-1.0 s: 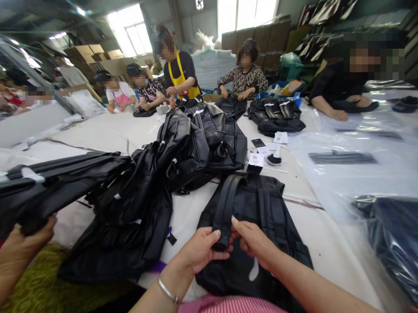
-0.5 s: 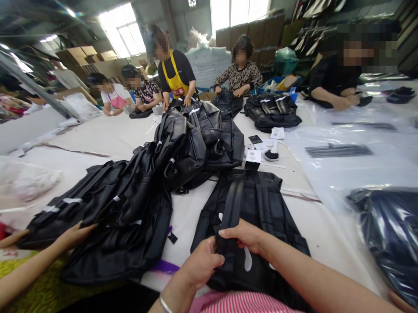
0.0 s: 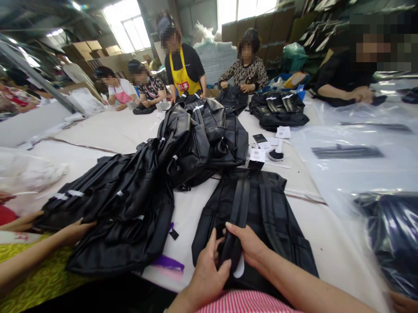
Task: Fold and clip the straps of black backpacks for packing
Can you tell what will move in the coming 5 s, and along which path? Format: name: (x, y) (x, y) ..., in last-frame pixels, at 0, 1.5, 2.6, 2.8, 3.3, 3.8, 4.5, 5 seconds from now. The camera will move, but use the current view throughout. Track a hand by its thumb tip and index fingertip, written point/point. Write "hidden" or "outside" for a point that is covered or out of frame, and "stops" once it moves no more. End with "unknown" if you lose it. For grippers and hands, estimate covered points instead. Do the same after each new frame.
white serrated strap tie: (240, 265) (255, 209) (244, 215) (240, 219) (247, 209) (242, 215) (230, 228) (239, 252)
left hand: (227, 261)/(215, 229) (207, 236)/(212, 237) (213, 242)/(216, 251) (213, 241)/(217, 251) (214, 244)/(214, 253) (208, 234)/(217, 249) (208, 224)/(211, 228) (215, 233)/(218, 241)
right hand: (228, 224)/(227, 230) (258, 217)/(250, 207) (227, 240)/(219, 239) (226, 242)/(219, 242) (223, 229)/(226, 229) (223, 236)/(220, 233) (221, 236)/(219, 239) (218, 225)/(225, 237)

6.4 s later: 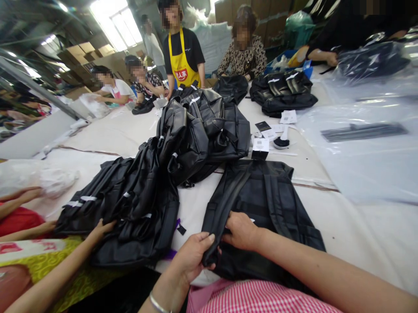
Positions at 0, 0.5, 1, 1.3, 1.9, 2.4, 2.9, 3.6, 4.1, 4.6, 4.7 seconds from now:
white serrated strap tie: (248, 222) (242, 218) (237, 220) (236, 221) (228, 238) (227, 244) (222, 243) (214, 237) (220, 240) (222, 243) (222, 242)
left hand: (217, 234)/(218, 242) (217, 240)/(221, 245) (216, 238)/(217, 239) (215, 236)/(215, 236) (216, 238)/(216, 240) (223, 247)/(224, 239) (216, 238)/(221, 243) (218, 238)/(223, 243) (221, 239)/(228, 237) (224, 240)/(231, 240) (224, 240)/(231, 242)
right hand: (222, 236)/(218, 225) (229, 223)/(228, 222) (240, 229)/(233, 231) (237, 227)/(241, 233) (228, 239)/(227, 243) (222, 232)/(227, 240) (232, 249)/(233, 250) (224, 251)/(217, 242) (221, 244)/(213, 231) (221, 242)/(217, 240) (222, 243)/(217, 239)

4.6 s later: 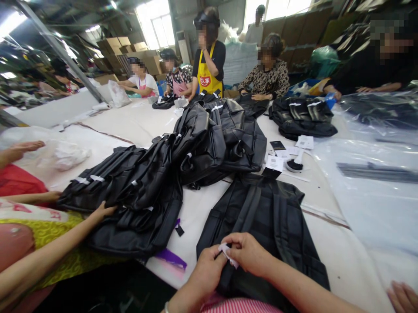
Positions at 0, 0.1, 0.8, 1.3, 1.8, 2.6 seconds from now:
black backpack: (260, 239) (259, 238) (260, 238) (257, 238) (254, 224) (258, 237)
white serrated strap tie: (227, 253) (226, 252) (227, 249) (236, 264) (226, 251) (225, 253)
left hand: (230, 250)/(235, 252) (230, 250)/(236, 254) (231, 250)/(239, 248) (222, 246)/(226, 252) (228, 254)/(230, 256) (229, 250)/(235, 256)
right hand: (226, 251)/(220, 248) (227, 252)/(220, 247) (229, 252)/(225, 253) (245, 251)/(235, 242) (224, 250)/(228, 259) (227, 254)/(220, 243)

